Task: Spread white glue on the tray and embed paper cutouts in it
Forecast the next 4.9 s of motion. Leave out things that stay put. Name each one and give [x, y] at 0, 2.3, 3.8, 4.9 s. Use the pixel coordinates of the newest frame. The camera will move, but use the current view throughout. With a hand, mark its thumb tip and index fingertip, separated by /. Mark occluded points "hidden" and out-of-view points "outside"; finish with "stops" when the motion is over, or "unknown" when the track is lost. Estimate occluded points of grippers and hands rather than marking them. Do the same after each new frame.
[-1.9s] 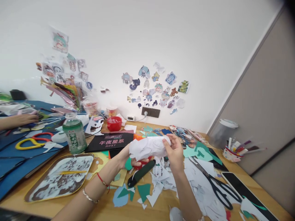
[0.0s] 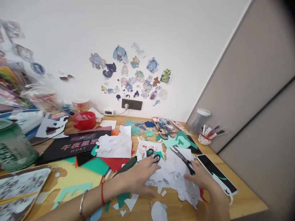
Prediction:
stack of plain white sheets and cutouts: [180, 174] [166, 136] [168, 155] [105, 131]
large black scissors: [187, 163] [196, 168] stops
left hand: [156, 199]/[162, 167] [150, 128]/[155, 128] [142, 147]/[144, 149] [116, 135]/[117, 144]
right hand: [186, 172]/[188, 160] [179, 135]/[178, 134] [199, 136]/[198, 137] [163, 153]/[153, 146]

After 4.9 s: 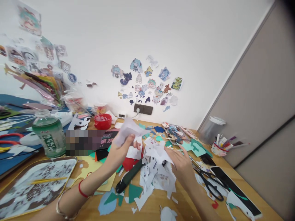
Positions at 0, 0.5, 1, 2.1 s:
stack of plain white sheets and cutouts: [129, 131] [155, 151] [153, 158] [159, 152]
left hand: [134, 135]/[134, 144] [156, 158]/[154, 162] [146, 168]/[152, 167] [150, 145]/[150, 147]
right hand: [174, 158]/[163, 149] [172, 153]/[160, 145] [176, 146]/[167, 138] [172, 153]/[162, 144]

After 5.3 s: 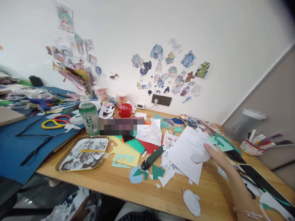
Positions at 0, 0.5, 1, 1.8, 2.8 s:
stack of plain white sheets and cutouts: [189, 152] [198, 145] [205, 139] [209, 147] [209, 147]

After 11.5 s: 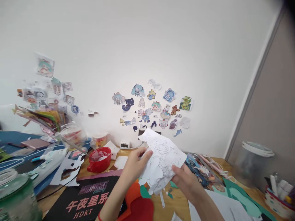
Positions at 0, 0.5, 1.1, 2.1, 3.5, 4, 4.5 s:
white paper bundle with line drawings: [161, 160] [180, 154] [197, 167] [208, 157] [200, 168] [191, 172] [198, 163]
left hand: [151, 150]/[149, 155] [168, 168]/[165, 165] [171, 167]/[172, 173] [166, 178]/[167, 189] [176, 185]/[172, 205] [174, 185]/[167, 202] [166, 183]/[166, 181]
right hand: [172, 162]/[165, 153] [176, 158]/[177, 149] [180, 167]/[179, 160] [177, 181]/[178, 171] unknown

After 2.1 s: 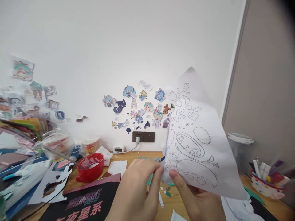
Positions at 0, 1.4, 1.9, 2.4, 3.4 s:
white paper bundle with line drawings: [198, 144] [191, 154] [183, 159] [190, 150] [173, 153]
left hand: [161, 170]/[163, 182] [171, 174]/[168, 194] [168, 173]/[163, 191] [161, 175]/[161, 172] [165, 160]/[160, 175]

